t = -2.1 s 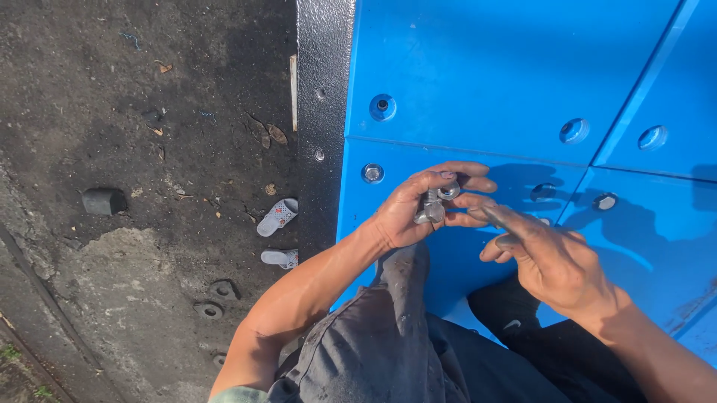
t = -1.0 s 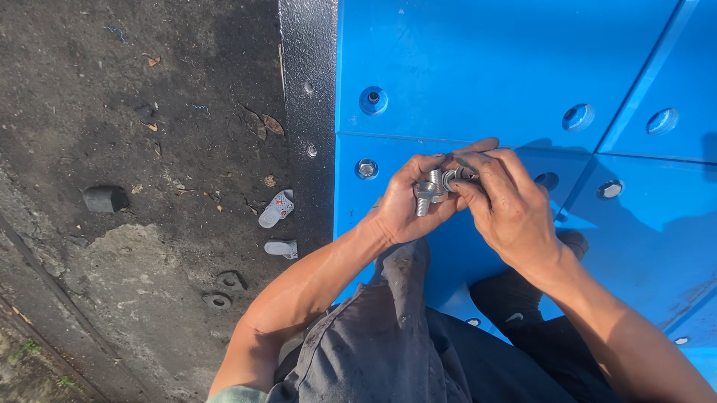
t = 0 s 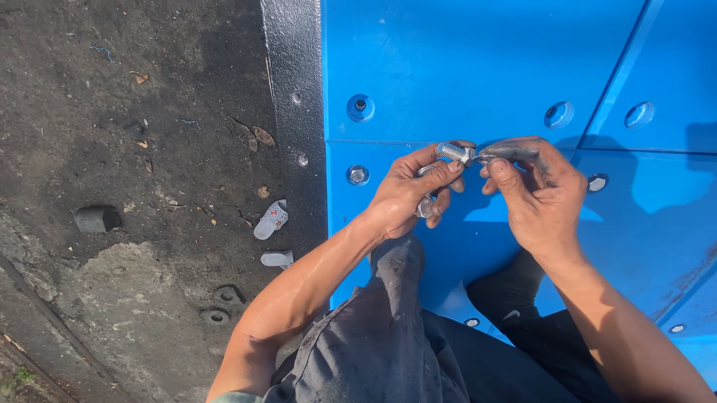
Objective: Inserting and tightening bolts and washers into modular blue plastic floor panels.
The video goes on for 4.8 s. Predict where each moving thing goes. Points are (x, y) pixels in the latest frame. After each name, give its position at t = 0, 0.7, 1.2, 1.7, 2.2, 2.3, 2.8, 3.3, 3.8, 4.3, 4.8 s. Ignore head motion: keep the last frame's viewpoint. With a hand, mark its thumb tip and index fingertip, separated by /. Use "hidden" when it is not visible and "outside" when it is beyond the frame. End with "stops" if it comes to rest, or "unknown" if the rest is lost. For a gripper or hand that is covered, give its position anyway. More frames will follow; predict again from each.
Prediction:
handful of steel bolts and washers: (426, 197) (439, 219) (421, 220) (334, 157) (340, 157) (337, 156) (339, 157) (337, 157) (356, 163) (388, 174) (388, 181)
steel hex bolt: (454, 152) (477, 178) (563, 178) (577, 111) (566, 107) (565, 105) (560, 107) (556, 108) (558, 110) (554, 110) (550, 113)
steel washer: (464, 156) (479, 186) (558, 185) (570, 117) (559, 113) (558, 111) hidden hidden hidden hidden hidden
left hand: (452, 161)/(469, 153) (469, 187)/(473, 200) (451, 184)/(460, 197) (332, 115)/(343, 127) (336, 114)/(347, 125) (334, 115)/(345, 125) (336, 116)/(345, 124) (335, 117)/(344, 126) (355, 126)/(366, 133) (395, 136)/(402, 146) (392, 144)/(402, 151)
right hand: (495, 162)/(494, 153) (478, 195)/(479, 162) (557, 195)/(561, 168) (567, 119)/(573, 108) (558, 121)/(574, 104) (564, 118)/(588, 96) (552, 122)/(563, 106) (556, 120)/(555, 106) (544, 124)/(563, 116) (538, 135)/(574, 116) (548, 121)/(565, 117)

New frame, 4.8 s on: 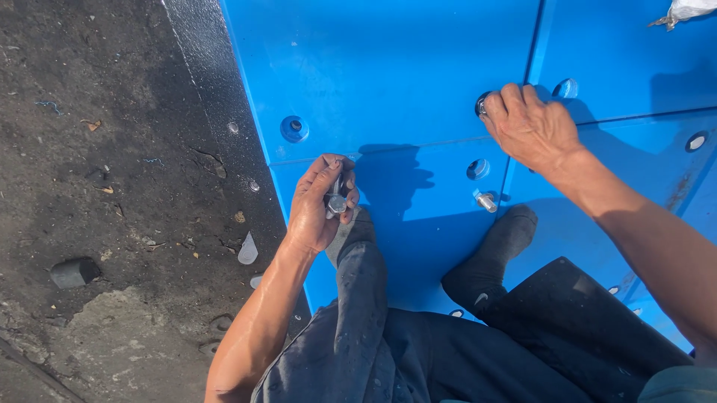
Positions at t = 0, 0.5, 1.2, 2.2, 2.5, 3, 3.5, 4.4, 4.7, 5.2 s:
handful of steel bolts and washers: (337, 199) (347, 211) (341, 212) (344, 216) (345, 211) (348, 216) (354, 203) (368, 211) (367, 213) (358, 206)
left hand: (334, 162)/(346, 167) (344, 173)/(358, 177) (332, 180)/(349, 180) (332, 186)/(354, 185) (331, 182)/(353, 181) (328, 184)/(355, 182) (325, 177)/(361, 170) (327, 181)/(377, 178) (349, 186)/(382, 184) (340, 185)/(367, 193)
right hand: (488, 113)/(502, 107) (480, 108)/(511, 109) (480, 116)/(504, 106) (482, 115)/(513, 116) (485, 121)/(498, 104) (487, 123)/(499, 104) (437, 159)/(453, 153) (358, 192)/(364, 182) (365, 184)/(376, 178) (365, 225)/(368, 182)

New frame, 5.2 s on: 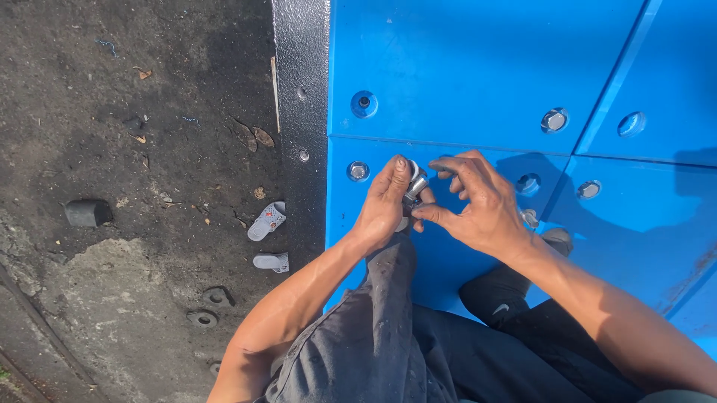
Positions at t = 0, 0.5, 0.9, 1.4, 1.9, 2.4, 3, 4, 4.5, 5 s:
handful of steel bolts and washers: (413, 188) (411, 191) (403, 184) (404, 195) (401, 206) (378, 203) (354, 199) (318, 137) stops
steel hex bolt: hidden hidden hidden (407, 172) (422, 177) (423, 166) (414, 151) (355, 109) (358, 108) (361, 108)
steel washer: (411, 170) (408, 155) (399, 144) (395, 146) (393, 157) (414, 163) (425, 147) hidden hidden hidden
left hand: (403, 163)/(423, 178) (405, 160)/(417, 171) (396, 148)/(411, 161) (395, 150)/(403, 163) (393, 159)/(401, 171) (415, 177)/(402, 180) (350, 173)/(365, 179) (340, 134)/(326, 118) stops
right hand: (421, 206)/(433, 165) (412, 195)/(423, 170) (433, 169)/(438, 147) (415, 186)/(414, 168) (421, 187)/(425, 167) (430, 172)/(429, 145) (418, 161)/(412, 133) (361, 120)/(346, 113) (358, 113)/(379, 104) (376, 115)/(358, 100)

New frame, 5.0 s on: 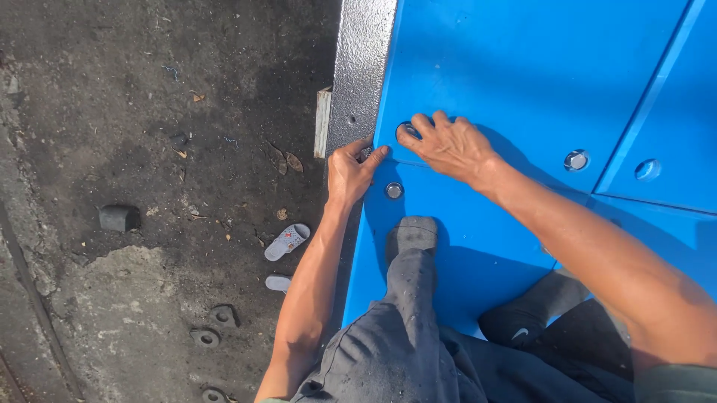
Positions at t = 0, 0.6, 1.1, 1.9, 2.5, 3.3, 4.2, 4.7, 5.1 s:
steel hex bolt: hidden hidden hidden (368, 143) (441, 154) (429, 141) outside outside outside
left hand: (388, 147)/(374, 137) (389, 149)/(375, 138) (389, 149)/(377, 138) (353, 130)/(372, 120) (428, 142)/(441, 132) (405, 127)/(424, 123) outside outside outside
right hand: (420, 138)/(406, 123) (398, 135)/(410, 128) (392, 144)/(412, 135) (409, 141)/(423, 133) (448, 158)/(446, 129) (433, 150)/(448, 135) outside outside outside

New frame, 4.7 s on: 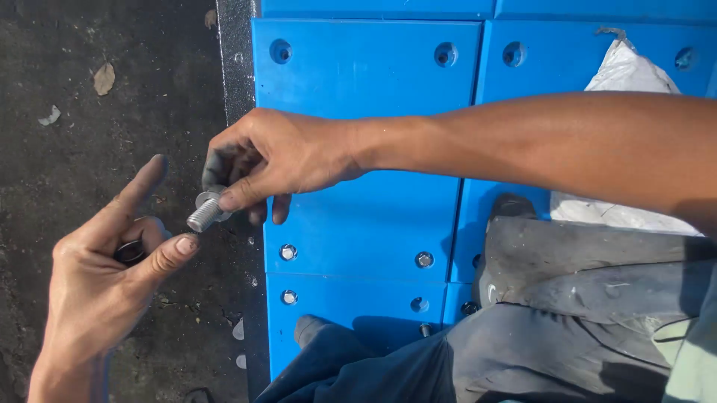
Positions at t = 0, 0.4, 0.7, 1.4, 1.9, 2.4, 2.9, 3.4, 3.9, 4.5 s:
steel hex bolt: (206, 213) (456, 21) (466, 40) (443, 45) (442, 49) (446, 50) (440, 53) stops
steel washer: (213, 204) (463, 13) (470, 35) hidden hidden hidden hidden hidden hidden hidden
left hand: (194, 237)/(158, 174) (205, 158)/(195, 155) (272, 125)/(244, 123) (275, 148)/(256, 137) (275, 153)/(252, 139) (279, 155)/(254, 140) (277, 156)/(252, 143) (274, 155)/(251, 144) (260, 128)/(259, 124) (368, 52)/(361, 66)
right hand: (223, 195)/(220, 186) (470, 26)/(458, 11) (473, 41)/(473, 23) (450, 49)/(442, 48) (442, 60)/(458, 48) (442, 69)/(460, 38) (443, 67)/(470, 47) (442, 64)/(451, 39) (444, 61)/(451, 56) (710, 345)/(702, 339)

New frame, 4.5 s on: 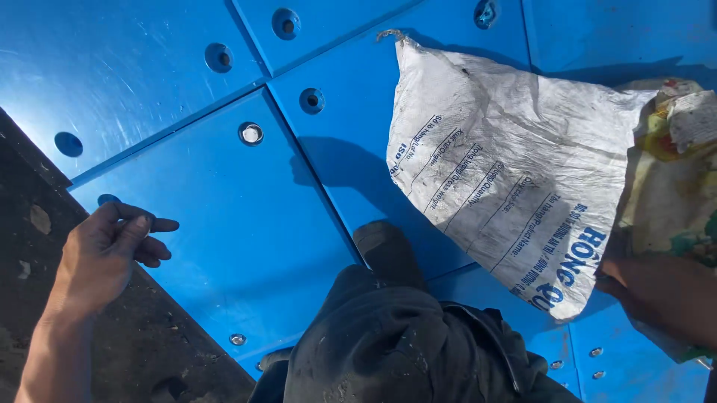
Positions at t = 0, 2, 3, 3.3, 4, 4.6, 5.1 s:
steel hex bolt: hidden (253, 242) (85, 247) (112, 247) (70, 249) (153, 248) (81, 214)
steel washer: hidden (100, 226) (72, 251) (102, 249) (62, 252) hidden hidden
left hand: (142, 217)/(150, 222) (79, 227)/(114, 207) (67, 272)/(81, 223) (86, 265)/(108, 234) (72, 263)/(53, 238) (88, 285)/(58, 251) (65, 248)/(51, 240)
right hand: (596, 299)/(594, 290) (258, 261)/(259, 230) (89, 253)/(87, 233) (115, 255)/(117, 237) (76, 253)/(71, 239) (150, 247)/(157, 241) (86, 214)/(79, 206)

